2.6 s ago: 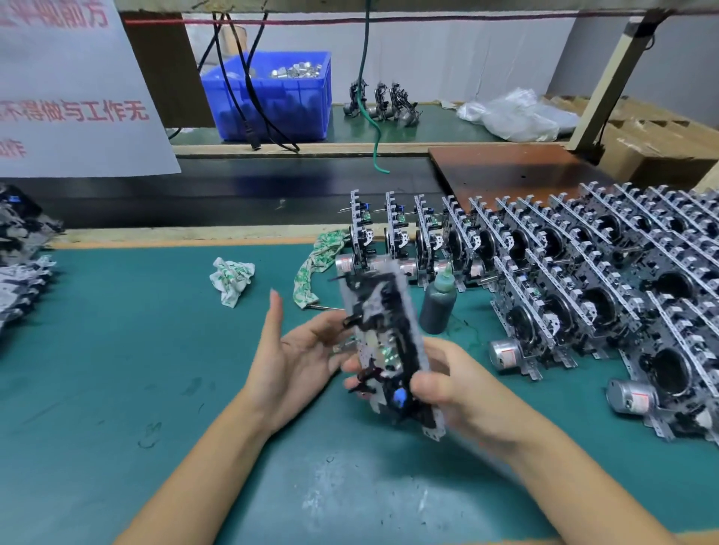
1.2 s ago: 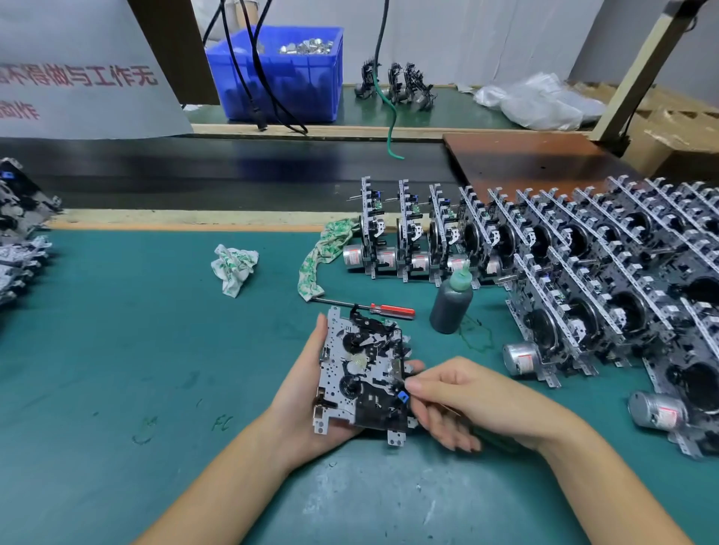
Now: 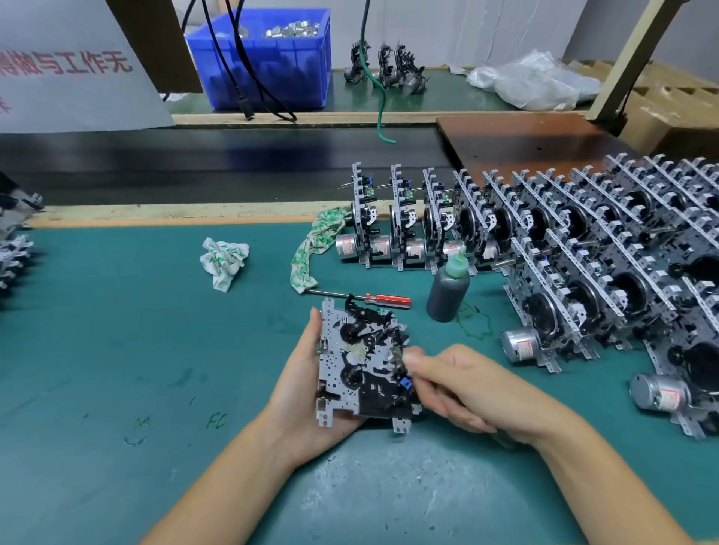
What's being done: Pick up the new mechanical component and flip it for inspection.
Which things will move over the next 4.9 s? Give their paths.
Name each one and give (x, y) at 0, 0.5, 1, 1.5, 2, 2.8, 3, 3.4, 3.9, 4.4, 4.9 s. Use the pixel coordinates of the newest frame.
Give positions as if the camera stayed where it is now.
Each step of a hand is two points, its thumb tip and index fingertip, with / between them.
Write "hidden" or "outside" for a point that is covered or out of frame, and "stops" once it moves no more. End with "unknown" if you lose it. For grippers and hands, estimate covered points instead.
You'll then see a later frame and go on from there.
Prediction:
metal cassette mechanism with motor: (365, 366) (366, 362) (377, 398) (394, 373) (394, 370) (406, 366) (404, 368) (404, 369) (400, 371) (408, 388) (404, 381)
green-handled screwdriver: (477, 421) hidden hidden hidden hidden hidden hidden hidden hidden hidden (607, 459)
left hand: (324, 306)/(397, 333) (308, 300)/(395, 336) (366, 300)/(386, 386) (408, 443)/(324, 420) (392, 443)/(317, 419) (383, 414)/(325, 411) (403, 452)/(329, 422) (382, 415)/(323, 419) (394, 420)/(331, 425) (416, 445)/(332, 443) (406, 450)/(335, 432)
right hand: (400, 350)/(444, 414) (436, 329)/(438, 366) (423, 434)/(448, 385) (424, 400)/(467, 394) (424, 407)/(470, 402) (427, 428)/(474, 409) (434, 408)/(470, 400) (430, 430)/(474, 408) (424, 431)/(470, 412) (437, 434)/(474, 402) (435, 416)/(472, 411)

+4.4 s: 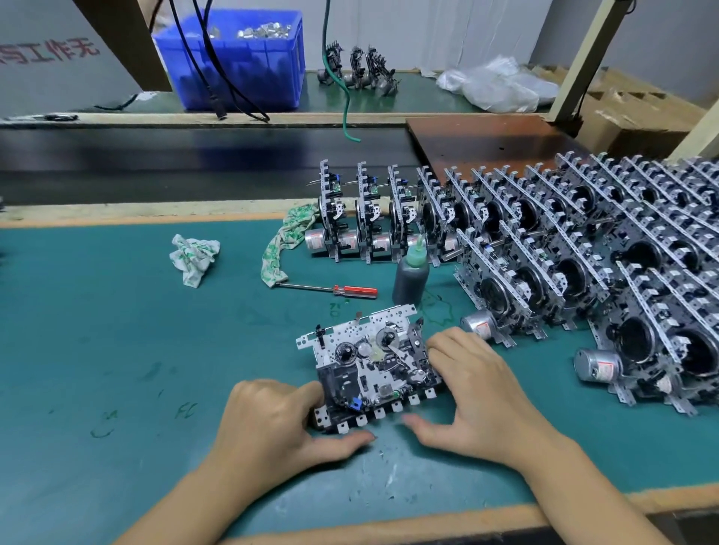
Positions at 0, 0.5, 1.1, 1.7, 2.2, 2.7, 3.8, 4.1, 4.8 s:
metal cassette mechanism with motor: (371, 370) (367, 364) (369, 367) (353, 379) (364, 380) stops
left hand: (374, 419)/(299, 425) (367, 426)/(301, 413) (340, 375)/(302, 405) (278, 333)/(258, 399) (393, 362)/(392, 347) (394, 354)/(387, 353) (394, 350)/(389, 346) (391, 347)/(388, 344) (390, 345)/(388, 345)
right hand: (398, 412)/(434, 382) (396, 394)/(432, 390) (391, 399)/(440, 399) (409, 341)/(435, 385) (373, 392)/(371, 346) (375, 398)/(370, 348) (403, 392)/(407, 379) (382, 391)/(375, 343) (381, 392)/(375, 338)

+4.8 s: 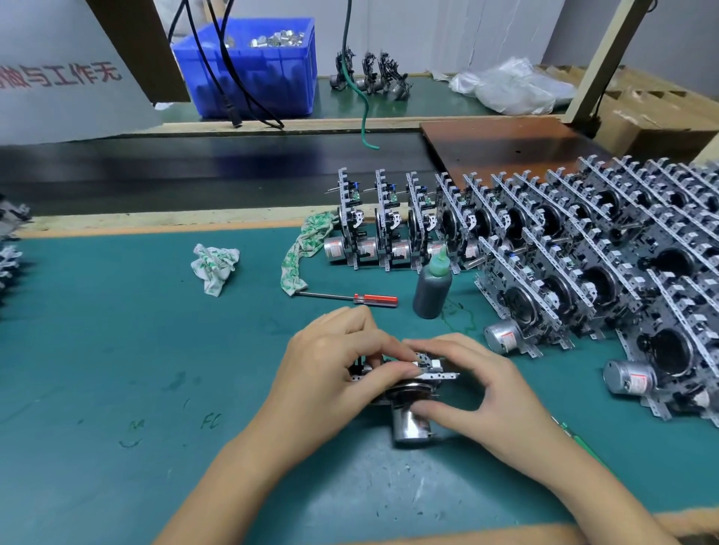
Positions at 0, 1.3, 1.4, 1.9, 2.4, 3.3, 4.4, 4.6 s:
metal cassette mechanism with motor: (392, 390) (356, 388) (344, 364) (339, 273) (292, 286) (296, 242) (309, 228) (309, 228)
left hand: (420, 360)/(416, 358) (334, 346)/(333, 343) (319, 327)/(325, 322) (305, 260)/(302, 256) (277, 232)/(279, 228) (280, 187)/(289, 185) (259, 200)/(276, 198) (188, 264)/(210, 269)
right hand: (408, 406)/(400, 350) (336, 359)/(375, 355) (323, 336)/(361, 335) (323, 264)/(344, 258) (280, 237)/(309, 259) (305, 194)/(302, 190) (255, 201)/(267, 227) (186, 261)/(202, 279)

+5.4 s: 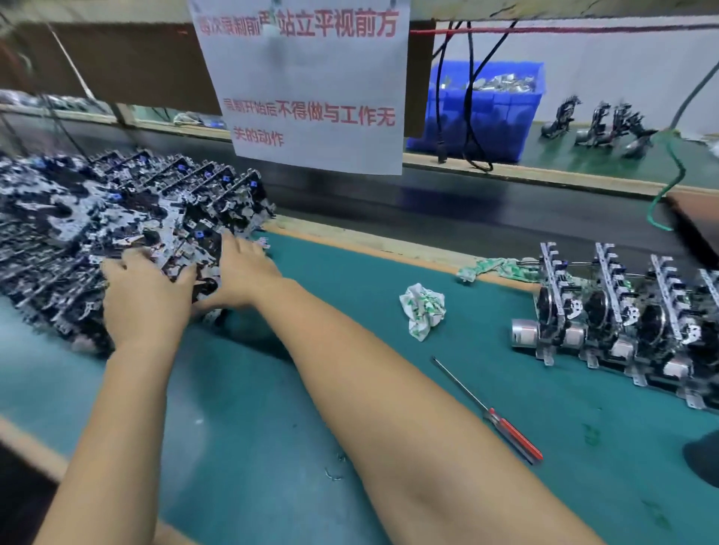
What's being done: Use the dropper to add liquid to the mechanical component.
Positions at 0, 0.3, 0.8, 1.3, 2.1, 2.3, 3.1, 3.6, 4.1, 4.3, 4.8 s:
metal cassette mechanism with motor: (180, 258) (196, 272) (412, 319) outside outside outside outside outside outside outside hidden
left hand: (192, 264)/(141, 257) (180, 281)/(152, 265) (363, 319)/(353, 270) (655, 512)/(676, 494) outside/(658, 491) outside/(657, 487) outside/(642, 504) outside/(684, 522) outside/(697, 529) outside/(682, 480) (672, 444)/outside
right hand: (186, 311)/(229, 228) (199, 294)/(244, 231) (420, 304)/(407, 264) outside outside outside outside outside outside/(693, 509) outside/(697, 518) outside

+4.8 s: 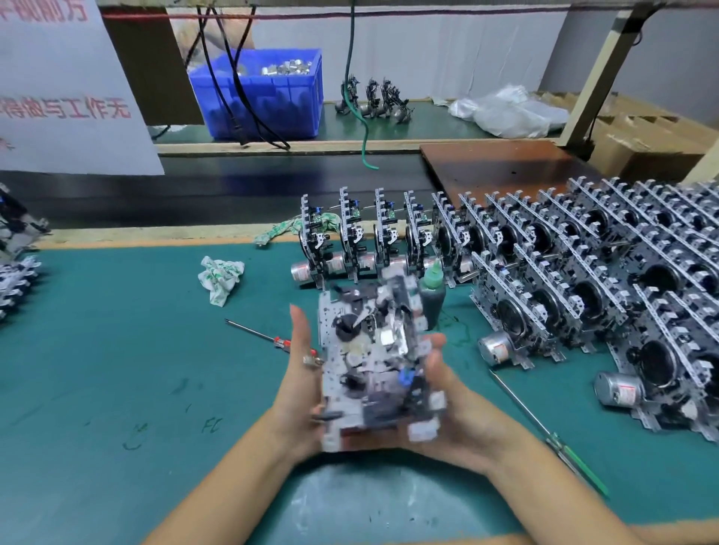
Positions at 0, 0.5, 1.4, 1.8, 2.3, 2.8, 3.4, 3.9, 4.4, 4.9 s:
metal cassette mechanism with motor: (376, 360) (367, 378) (363, 379) (364, 378) (367, 381) (370, 382) (369, 371) (377, 384) (389, 406) (380, 394)
green-handled screwdriver: (555, 442) (520, 403) (459, 408) (455, 413) (460, 421) (467, 417) (479, 398) (461, 365) (407, 332) (407, 332)
left hand: (312, 298)/(399, 327) (341, 316)/(410, 343) (324, 324)/(399, 350) (329, 323)/(404, 349) (329, 324)/(404, 351) (332, 324)/(400, 350) (306, 310)/(399, 347) (346, 332)/(396, 362) (335, 311)/(387, 386) (401, 479)/(325, 446)
right hand: (411, 382)/(334, 395) (488, 388)/(510, 382) (397, 379)/(409, 422) (397, 379)/(420, 433) (393, 379)/(442, 439) (392, 382)/(453, 426) (427, 347)/(445, 390) (434, 346)/(421, 343) (426, 444)/(453, 405) (411, 428)/(450, 410)

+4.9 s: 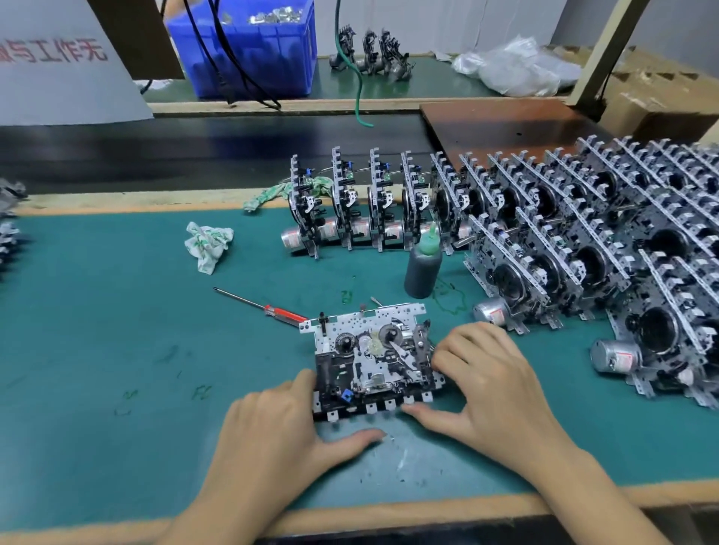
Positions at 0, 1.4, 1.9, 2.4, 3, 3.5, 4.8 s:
metal cassette mechanism with motor: (372, 362) (386, 351) (388, 354) (392, 361) (394, 364) (385, 360) (394, 360)
left hand: (391, 444)/(316, 412) (379, 408)/(315, 402) (388, 423)/(312, 404) (393, 421)/(319, 415) (383, 441)/(333, 416) (376, 408)/(307, 416) (371, 415)/(309, 410)
right hand: (402, 395)/(443, 377) (413, 389)/(447, 372) (408, 389)/(449, 375) (407, 396)/(453, 378) (410, 400)/(457, 375) (402, 411)/(448, 381) (414, 401)/(456, 383)

